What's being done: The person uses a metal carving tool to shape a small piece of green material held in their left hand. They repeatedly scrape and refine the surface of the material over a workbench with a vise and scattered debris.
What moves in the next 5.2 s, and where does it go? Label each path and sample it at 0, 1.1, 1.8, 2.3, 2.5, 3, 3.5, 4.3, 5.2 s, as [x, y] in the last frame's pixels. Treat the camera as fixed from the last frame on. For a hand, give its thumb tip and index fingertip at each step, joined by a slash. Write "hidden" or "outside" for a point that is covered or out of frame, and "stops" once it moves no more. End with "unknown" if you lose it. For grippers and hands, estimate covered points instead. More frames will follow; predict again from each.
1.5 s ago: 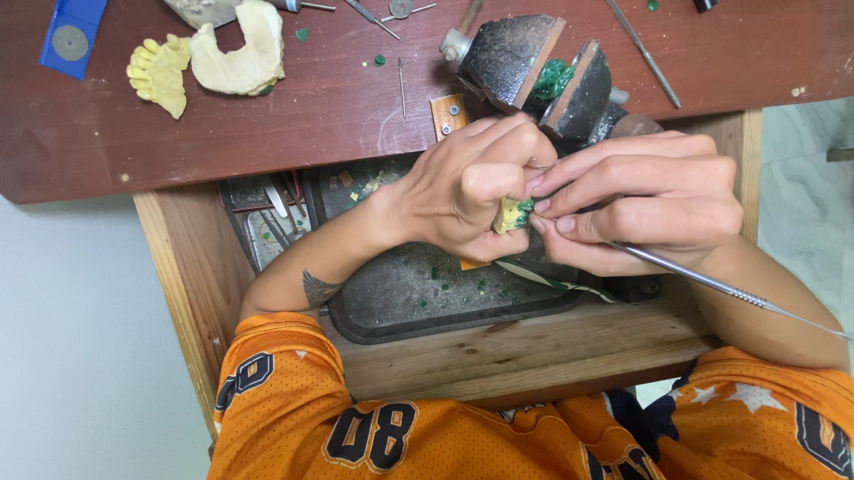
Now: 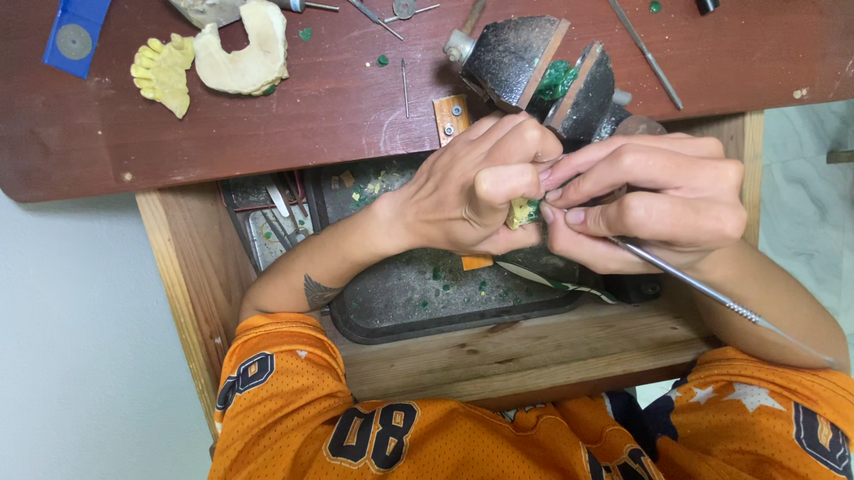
left hand: [558, 201]/[536, 185] [559, 207]/[524, 186] [552, 210]/[523, 184] [551, 209]/[524, 182] [548, 207]/[522, 182] [537, 214]/[518, 185] [538, 212]/[521, 185] [533, 210]/[519, 182] [540, 211]/[518, 186]
right hand: [531, 208]/[574, 224] [534, 227]/[570, 234] [536, 232]/[572, 234] [533, 230]/[572, 230] [535, 232]/[575, 233] [537, 237]/[561, 231] [530, 227]/[565, 223] stops

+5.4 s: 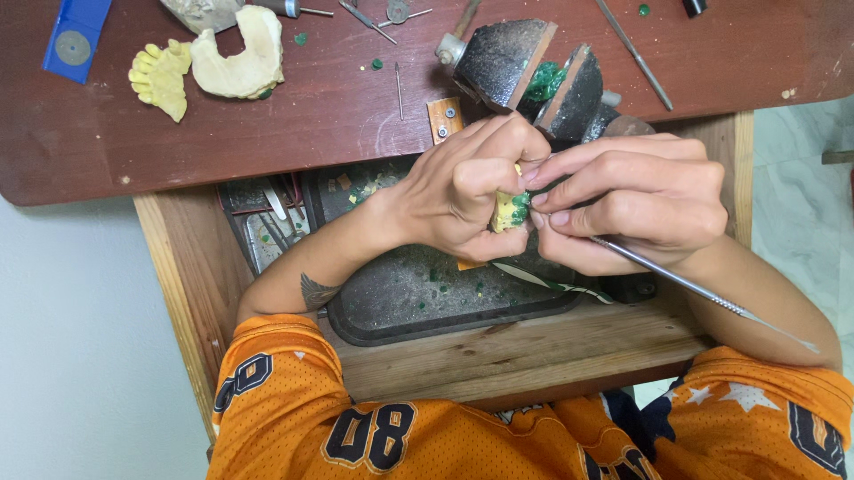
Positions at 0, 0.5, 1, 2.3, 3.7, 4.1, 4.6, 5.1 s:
metal carving tool: [673, 276] [672, 277] [669, 278] [697, 238] [691, 272] [692, 277] [693, 264] [690, 261]
left hand: [536, 209]/[509, 185] [542, 208]/[509, 187] [545, 215]/[510, 185] [544, 198]/[521, 193] [550, 202]/[533, 186] [546, 197]/[532, 183] [542, 196]/[530, 182] [539, 200]/[522, 187]
right hand: [522, 231]/[557, 230] [522, 231]/[557, 230] [523, 217]/[556, 232] [543, 201]/[582, 207] [526, 203]/[568, 221] [528, 198]/[571, 218] [526, 203]/[567, 216] [518, 208]/[561, 219]

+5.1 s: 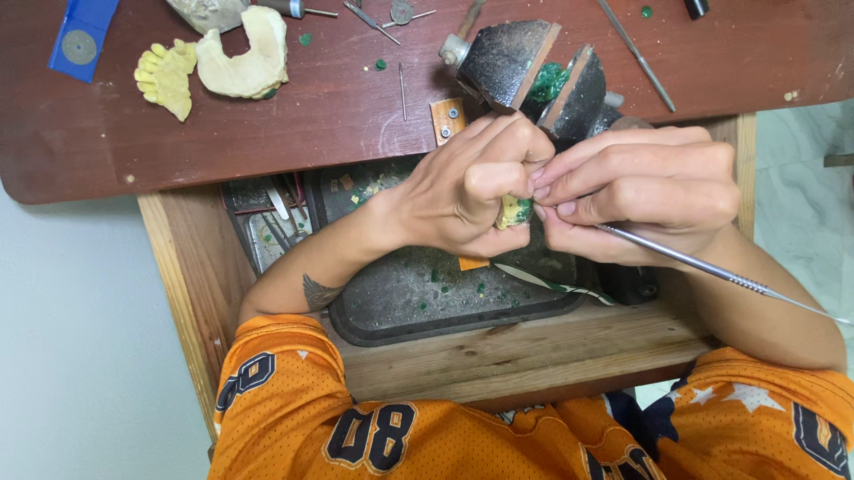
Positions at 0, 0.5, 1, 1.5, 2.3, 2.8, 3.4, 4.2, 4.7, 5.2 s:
yellow dental cast with green wax: [514, 209] [512, 209] [511, 209] [511, 208] [524, 196] [523, 194] [524, 189] stops
metal carving tool: [693, 261] [696, 248] [698, 242] [698, 234] [702, 242] [694, 256] [685, 257] [693, 271] stops
left hand: [541, 201]/[525, 187] [536, 204]/[513, 189] [532, 206]/[511, 191] [535, 204]/[513, 191] [547, 198]/[531, 210] [554, 196]/[535, 206] [552, 195]/[531, 205] [548, 187]/[531, 200] stops
right hand: [520, 208]/[564, 219] [530, 210]/[569, 218] [535, 223]/[570, 225] [529, 218]/[567, 215] [543, 213]/[599, 218] [540, 212]/[597, 220] [536, 210]/[588, 221] [538, 204]/[586, 217] [536, 201]/[584, 214] [534, 197]/[585, 217]

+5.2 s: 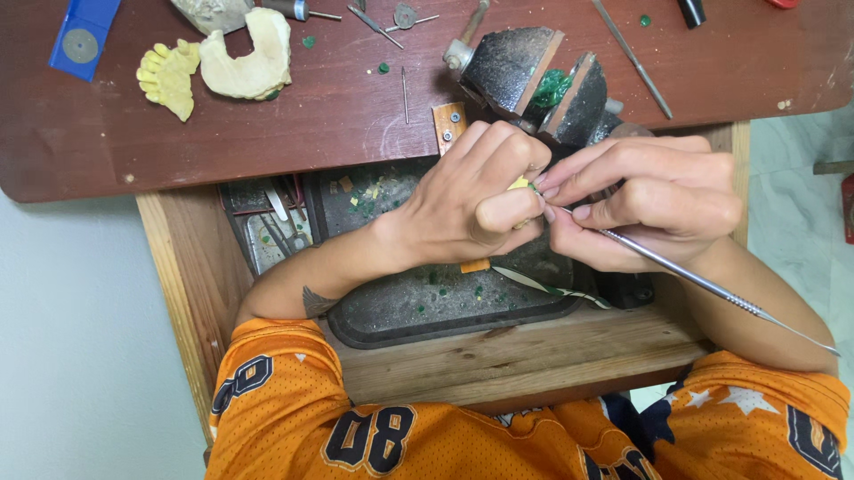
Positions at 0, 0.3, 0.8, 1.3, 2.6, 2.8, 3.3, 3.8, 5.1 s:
yellow dental cast with green wax: [522, 189] [520, 203] [521, 205] [520, 207] [511, 215] [510, 215] [508, 216] [507, 215] [493, 228]
metal carving tool: [687, 275] [682, 273] [680, 275] [678, 275] [675, 263] [678, 265] [673, 261] [678, 266] [675, 278]
left hand: [549, 195]/[531, 199] [556, 211]/[528, 195] [557, 208]/[529, 191] [556, 212]/[527, 191] [539, 219]/[513, 196] [539, 224]/[510, 199] [542, 233]/[515, 197] [531, 222]/[518, 190] [482, 258]/[550, 184]
right hand: [535, 201]/[586, 221] [530, 220]/[578, 227] [534, 219]/[580, 228] [533, 226]/[571, 231] [532, 234]/[574, 229] [530, 241]/[576, 234] [529, 239]/[578, 234] [528, 238]/[576, 236] [529, 250]/[559, 255]

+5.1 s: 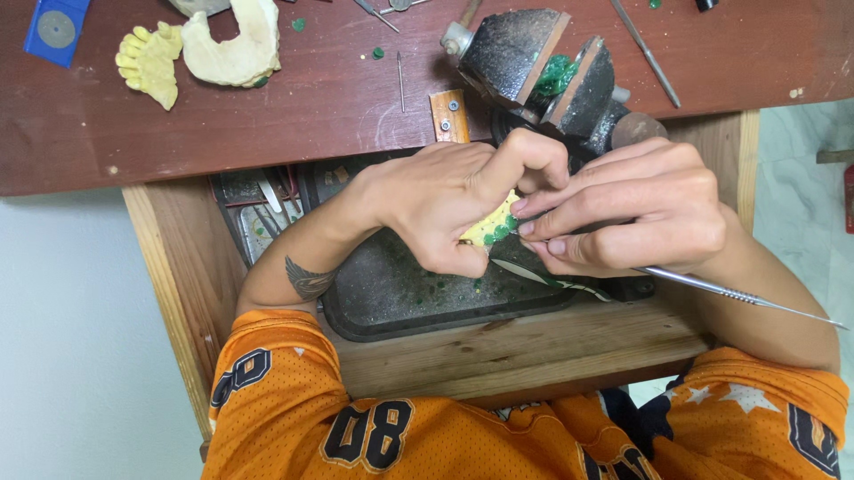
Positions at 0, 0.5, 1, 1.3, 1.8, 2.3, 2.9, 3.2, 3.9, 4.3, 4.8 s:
yellow dental cast with green wax: [492, 223] [492, 223] [493, 224] [494, 224] [494, 224] [497, 224] [509, 218] [504, 205] stops
left hand: [480, 253]/[552, 177] [480, 255]/[555, 175] [480, 254]/[552, 174] [482, 253]/[554, 174] [485, 251]/[559, 170] [489, 247]/[559, 168] [507, 238]/[555, 168] [531, 238]/[523, 167] [532, 234]/[525, 176] stops
right hand: [529, 247]/[560, 252] [528, 244]/[567, 251] [527, 239]/[568, 247] [527, 239]/[571, 250] [525, 229]/[588, 243] [517, 226]/[566, 239] [535, 238]/[568, 233] [530, 232]/[575, 233] [525, 228]/[568, 234] [523, 229]/[565, 235] [530, 224]/[583, 225]

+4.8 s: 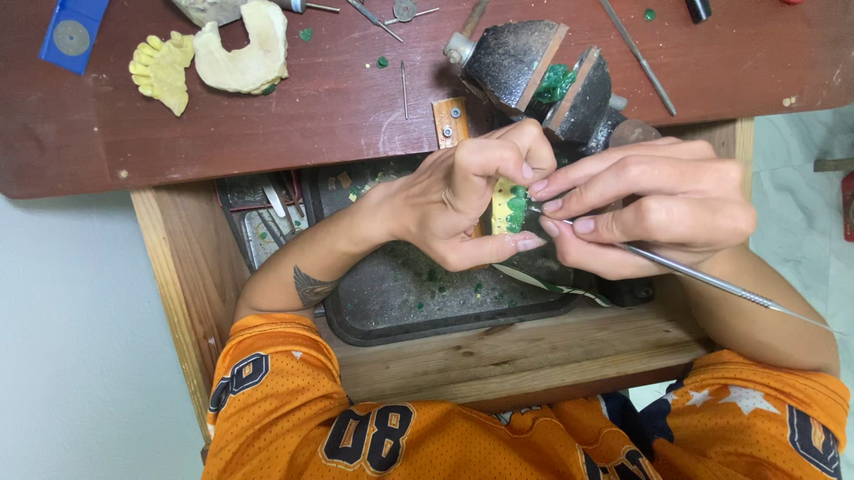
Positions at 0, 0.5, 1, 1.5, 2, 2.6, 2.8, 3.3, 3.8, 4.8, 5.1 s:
metal carving tool: [685, 271] [696, 266] [697, 267] [698, 267] [698, 266] [692, 268] [689, 269] [689, 263] [683, 271] [711, 249] [710, 272]
left hand: [537, 238]/[527, 178] [550, 210]/[531, 195] [548, 211]/[532, 193] [544, 210]/[532, 195] [545, 211]/[530, 194] [544, 223]/[532, 197] [542, 221]/[527, 199] [534, 217]/[524, 207] [532, 216]/[529, 206] [533, 225]/[519, 203] [522, 233]/[511, 199]
right hand: [532, 227]/[584, 229] [540, 221]/[579, 229] [539, 223]/[580, 228] [537, 223]/[584, 233] [536, 226]/[579, 233] [535, 233]/[577, 233] [534, 233]/[574, 231] [536, 227]/[577, 225] [534, 234]/[569, 235] [561, 232]/[597, 221] [639, 274]/[580, 221]

